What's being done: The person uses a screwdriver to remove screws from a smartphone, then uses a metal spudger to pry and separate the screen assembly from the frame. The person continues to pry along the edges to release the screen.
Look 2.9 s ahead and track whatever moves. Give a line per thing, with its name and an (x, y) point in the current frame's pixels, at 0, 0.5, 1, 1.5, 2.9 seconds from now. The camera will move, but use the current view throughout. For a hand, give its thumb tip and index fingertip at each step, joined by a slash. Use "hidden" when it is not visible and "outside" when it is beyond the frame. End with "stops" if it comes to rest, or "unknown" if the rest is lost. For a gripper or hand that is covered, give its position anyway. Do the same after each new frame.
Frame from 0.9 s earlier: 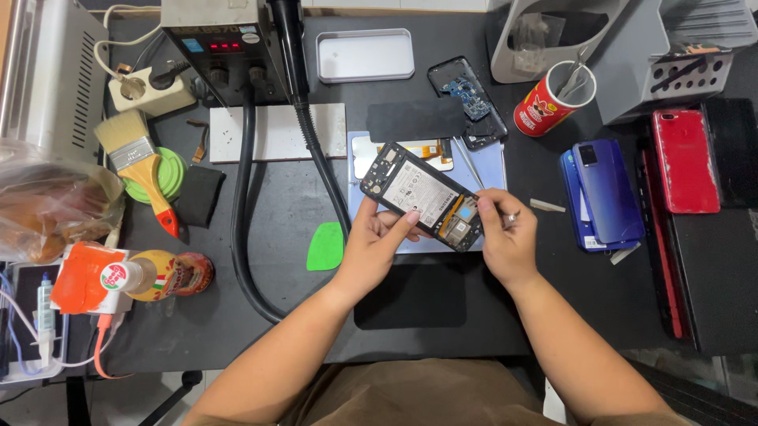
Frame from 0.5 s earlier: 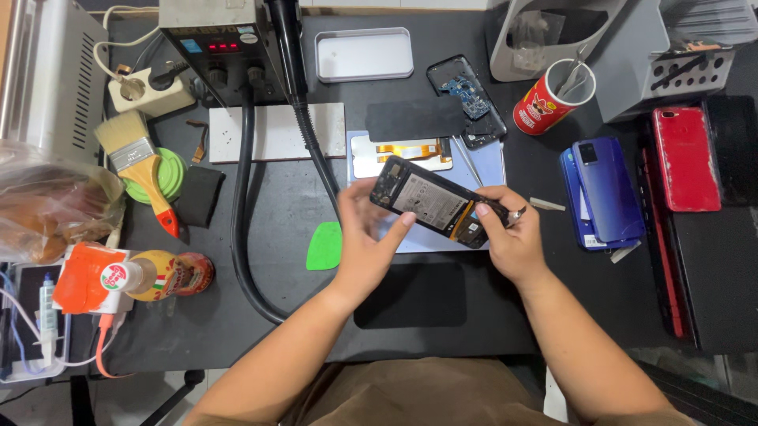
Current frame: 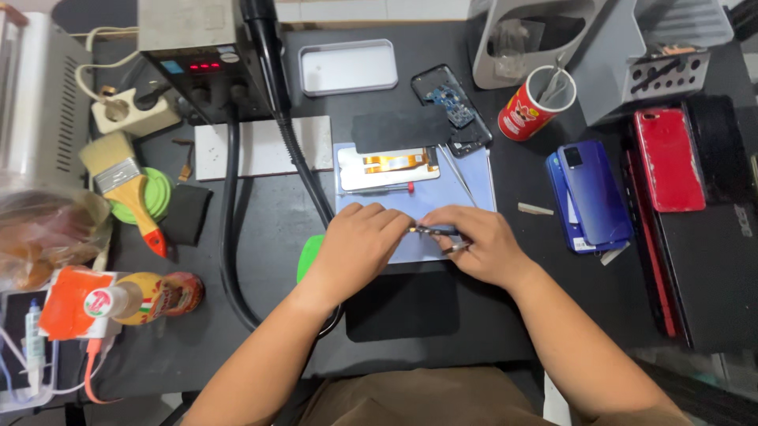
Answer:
black opened smartphone frame: (415, 230) (401, 233) stops
metal spudger: (457, 246) (454, 216) stops
left hand: (402, 234)/(408, 223) (396, 250)/(417, 233) (397, 254)/(416, 236) stops
right hand: (439, 236)/(432, 219) (463, 224)/(457, 212) stops

